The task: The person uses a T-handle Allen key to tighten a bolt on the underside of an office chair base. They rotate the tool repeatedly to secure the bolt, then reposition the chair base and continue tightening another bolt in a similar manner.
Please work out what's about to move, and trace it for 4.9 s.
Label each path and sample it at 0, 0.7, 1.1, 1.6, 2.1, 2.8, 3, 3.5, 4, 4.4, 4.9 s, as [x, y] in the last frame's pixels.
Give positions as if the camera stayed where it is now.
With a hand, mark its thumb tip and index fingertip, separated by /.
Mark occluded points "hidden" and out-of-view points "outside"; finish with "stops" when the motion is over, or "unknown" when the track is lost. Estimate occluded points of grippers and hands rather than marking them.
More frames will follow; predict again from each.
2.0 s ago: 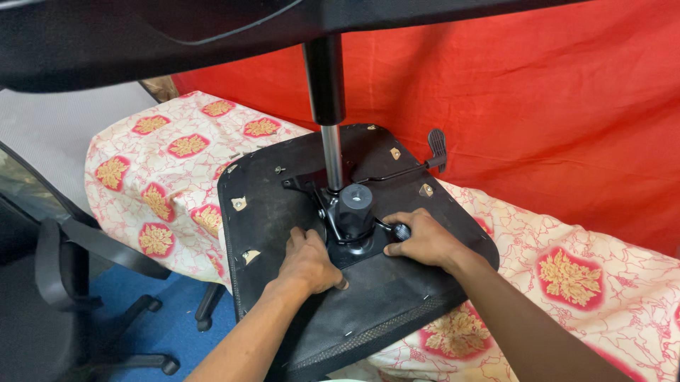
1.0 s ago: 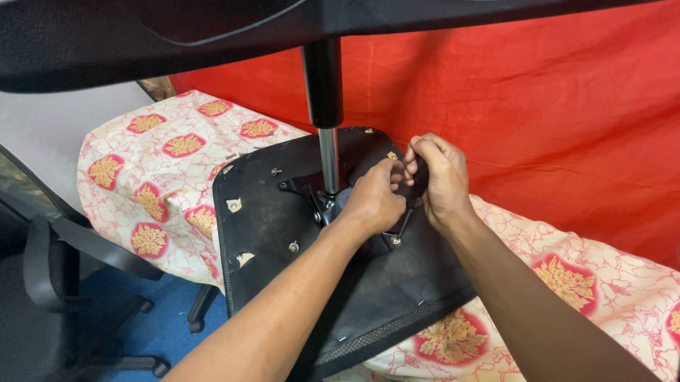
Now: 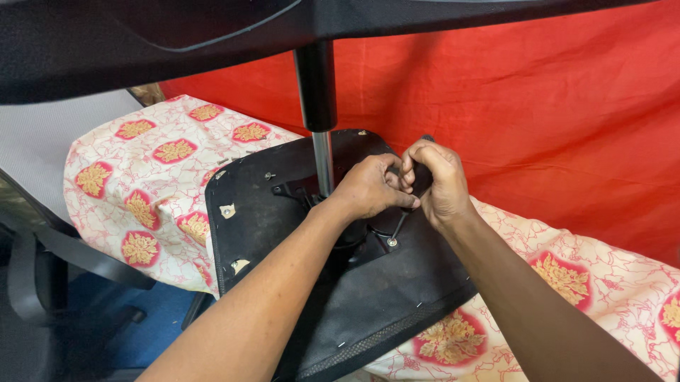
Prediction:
left hand: [415, 206]/[404, 186] [413, 205]/[407, 183] [412, 205]/[402, 175] [417, 207]/[408, 195] [416, 208]/[412, 191] [417, 210]/[410, 194] [416, 207]/[410, 190] [413, 207]/[416, 187] stops
right hand: [417, 151]/[412, 163] [416, 154]/[412, 173] [407, 148]/[401, 163] [412, 171]/[413, 160] [409, 176]/[410, 164] [420, 179]/[413, 153] stops

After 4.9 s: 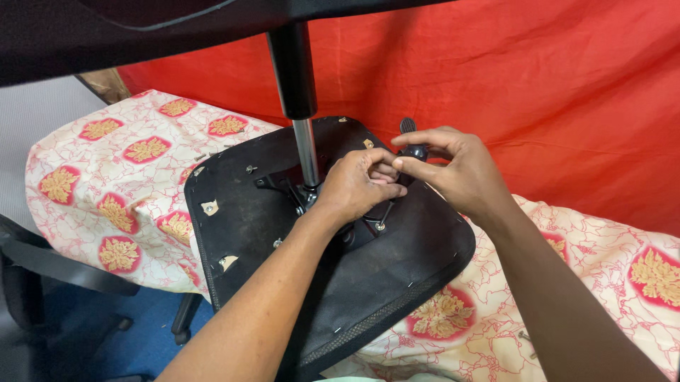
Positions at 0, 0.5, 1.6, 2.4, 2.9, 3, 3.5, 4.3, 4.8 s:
black-handled screwdriver: [404, 177] [399, 176] [394, 173] stops
left hand: [401, 193]/[400, 172] [402, 194]/[390, 176] [408, 184]/[395, 174] [411, 184]/[400, 167] [403, 182]/[390, 166] [401, 172]/[398, 155] [403, 172]/[403, 153] [406, 176]/[401, 158] [400, 168]/[402, 150]
right hand: [402, 167]/[400, 142] [396, 166]/[395, 138] [391, 151]/[394, 135] [392, 147]/[392, 136] [395, 149]/[396, 133] [398, 143]/[397, 128] [399, 141]/[395, 125] [398, 140]/[397, 123] [405, 140]/[402, 123]

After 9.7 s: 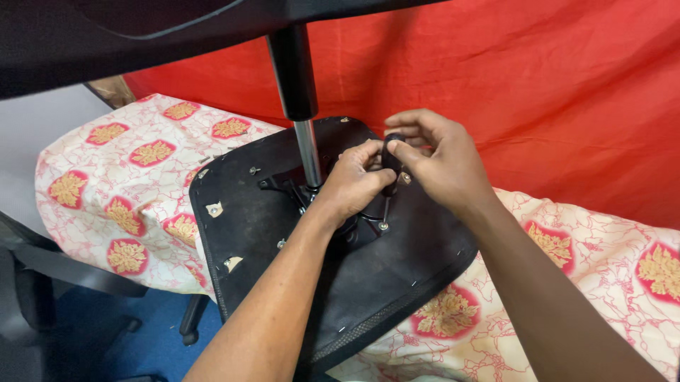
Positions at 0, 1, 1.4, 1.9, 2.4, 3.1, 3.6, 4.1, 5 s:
left hand: [399, 174]/[404, 154] [405, 166]/[403, 158] [399, 168]/[399, 151] [408, 181]/[399, 170] [403, 176]/[402, 157] [405, 176]/[394, 165] [406, 180]/[391, 164] [411, 178]/[398, 157] [410, 172]/[391, 163]
right hand: [391, 144]/[389, 124] [399, 142]/[398, 130] [402, 140]/[403, 131] [402, 146]/[402, 133] [395, 147]/[389, 121] [395, 148]/[394, 126] [399, 143]/[400, 136] [397, 141]/[398, 118] [391, 147]/[394, 130]

